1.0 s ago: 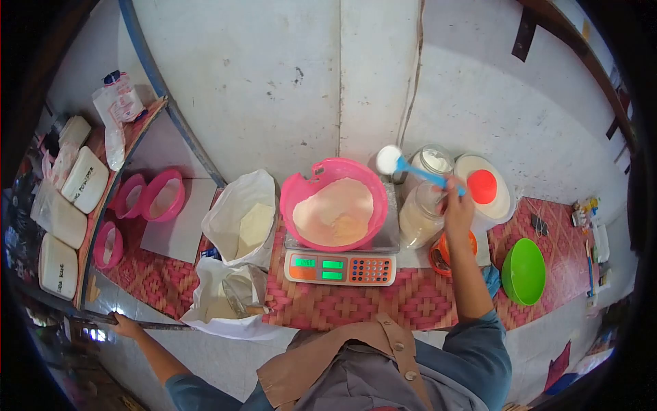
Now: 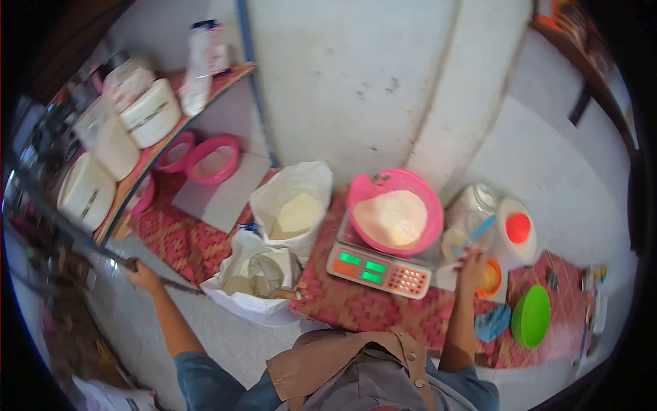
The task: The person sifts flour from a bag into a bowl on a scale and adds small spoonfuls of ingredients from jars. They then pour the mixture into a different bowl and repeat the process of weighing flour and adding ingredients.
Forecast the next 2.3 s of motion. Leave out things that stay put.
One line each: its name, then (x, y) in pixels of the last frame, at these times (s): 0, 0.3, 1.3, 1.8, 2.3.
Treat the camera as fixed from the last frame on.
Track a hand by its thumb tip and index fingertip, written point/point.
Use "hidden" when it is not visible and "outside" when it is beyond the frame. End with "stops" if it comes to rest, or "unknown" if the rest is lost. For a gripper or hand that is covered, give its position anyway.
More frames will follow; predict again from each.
pink bowl with chipped rim: (395, 213) (389, 209) (216, 216) (160, 217) (160, 217)
right hand: (471, 249)/(471, 248) (409, 240)/(406, 239) (176, 243)/(175, 236) (430, 286)/(444, 287) unknown

